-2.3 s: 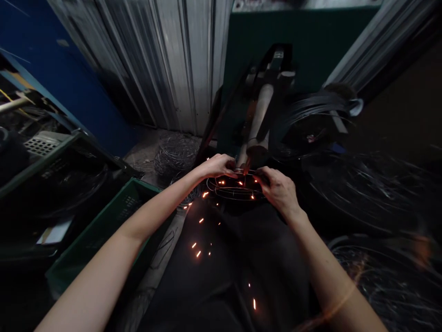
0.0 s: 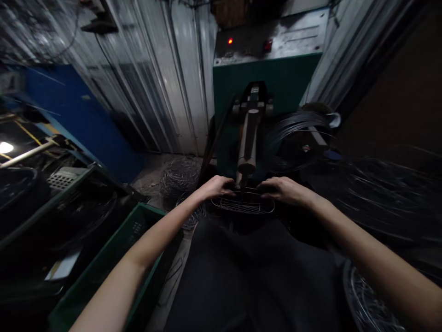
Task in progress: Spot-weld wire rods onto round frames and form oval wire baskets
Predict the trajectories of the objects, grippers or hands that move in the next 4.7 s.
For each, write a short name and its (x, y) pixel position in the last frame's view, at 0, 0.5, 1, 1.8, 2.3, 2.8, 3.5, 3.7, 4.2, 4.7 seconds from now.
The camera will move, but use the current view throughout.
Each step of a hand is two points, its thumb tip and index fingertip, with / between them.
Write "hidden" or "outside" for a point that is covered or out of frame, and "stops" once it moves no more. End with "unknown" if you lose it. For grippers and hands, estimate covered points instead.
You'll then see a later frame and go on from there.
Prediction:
oval wire basket: (243, 201) (240, 198) (243, 202) (238, 207) (241, 201) (241, 203) (252, 237) (254, 242) (253, 244) (248, 232)
left hand: (235, 195)/(234, 189) (236, 192)/(235, 187) (238, 192)/(237, 187) (235, 193)/(234, 187) (229, 194)/(228, 189) (225, 199)/(224, 179) (236, 227)/(243, 222) (239, 232)/(244, 231) (243, 239)/(241, 229) (237, 227)/(238, 212)
right hand: (261, 195)/(255, 191) (260, 193)/(255, 189) (266, 193)/(259, 189) (264, 195)/(258, 191) (279, 189)/(269, 182) (267, 197)/(260, 200) (274, 235)/(268, 238) (277, 241)/(267, 241) (279, 242)/(269, 242) (279, 229)/(269, 229)

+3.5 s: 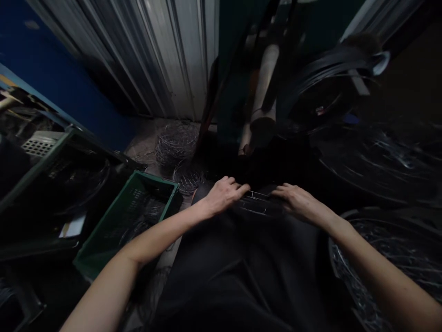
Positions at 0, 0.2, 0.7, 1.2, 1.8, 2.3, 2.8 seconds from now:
oval wire basket: (254, 202) (256, 206) (255, 207) (250, 198) (245, 175) (243, 169) (241, 170)
left hand: (239, 193)/(246, 188) (242, 197)/(246, 196) (246, 203)/(244, 195) (240, 193)/(242, 178) (234, 166)/(234, 163) (234, 155)/(238, 150) (234, 149)/(235, 146)
right hand: (277, 200)/(270, 202) (279, 205)/(268, 205) (281, 206)/(270, 205) (284, 194)/(272, 194) (270, 164)/(264, 167) (270, 155)/(265, 158) (271, 155)/(263, 157)

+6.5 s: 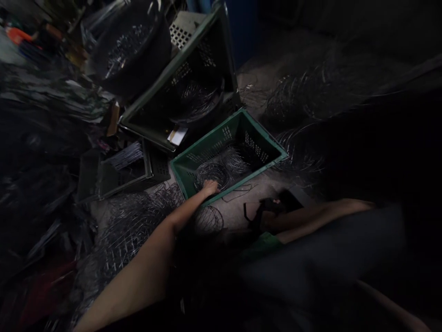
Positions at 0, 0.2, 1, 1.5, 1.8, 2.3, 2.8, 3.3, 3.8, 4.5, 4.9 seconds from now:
oval wire basket: (211, 175) (282, 234) stops
left hand: (221, 188)/(217, 184) (233, 180)/(229, 169) outside outside outside unknown

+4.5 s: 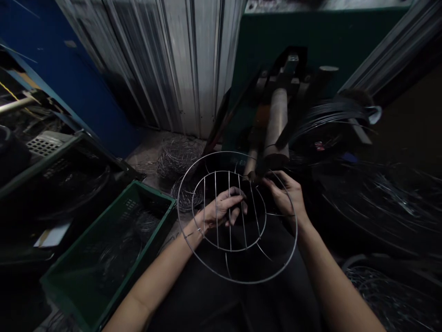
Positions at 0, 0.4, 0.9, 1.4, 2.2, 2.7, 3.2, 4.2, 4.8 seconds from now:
round wire rack with crossbars: (235, 215) (235, 210) (230, 203) (234, 215) (234, 205) (234, 216) (229, 214) (234, 223) (228, 217)
left hand: (245, 196)/(244, 198) (245, 191)/(245, 194) (245, 189)/(244, 194) (239, 192)/(235, 195) (236, 185)/(235, 188) (229, 193)/(227, 195) (226, 190)/(225, 192) (232, 195)/(235, 205) (226, 190)/(228, 200)
right hand: (263, 179)/(264, 178) (263, 176)/(268, 176) (272, 182)/(273, 178) (272, 183)/(274, 182) (281, 199)/(281, 187) (274, 189)/(276, 190) (269, 189)/(271, 192) (270, 204)/(270, 202) (265, 198)/(260, 197)

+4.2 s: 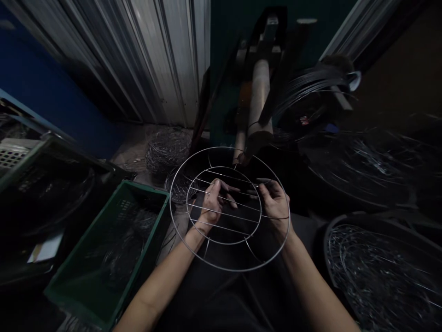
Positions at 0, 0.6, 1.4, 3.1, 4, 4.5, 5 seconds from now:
round wire rack with crossbars: (227, 207) (220, 202) (213, 178) (225, 234) (248, 282) outside outside
left hand: (221, 179)/(225, 189) (215, 175)/(218, 185) (206, 173)/(215, 181) (239, 218)/(232, 220) (246, 257)/(248, 262) (263, 301)/(266, 311) (273, 309)/(277, 322)
right hand: (259, 183)/(258, 181) (253, 178)/(249, 178) (257, 174)/(251, 175) outside unknown

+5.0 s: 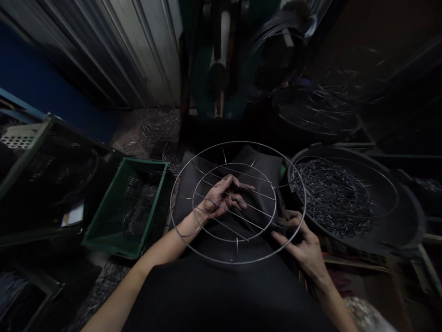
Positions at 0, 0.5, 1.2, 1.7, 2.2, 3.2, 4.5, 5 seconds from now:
round wire rack with crossbars: (236, 202) (242, 213) (236, 220) (219, 186) (201, 156) (203, 131) (196, 122) (199, 131)
dark wire cutters: (282, 226) (289, 228) (289, 233) hidden hidden hidden hidden hidden
left hand: (232, 177)/(236, 186) (242, 188)/(245, 196) (236, 196)/(241, 203) (219, 170)/(221, 173) (192, 136)/(200, 146) (198, 109)/(201, 117) (194, 104)/(197, 111) (191, 114)/(193, 121)
right hand: (273, 232)/(284, 233) (277, 228)/(280, 223) (275, 232)/(279, 229) unknown

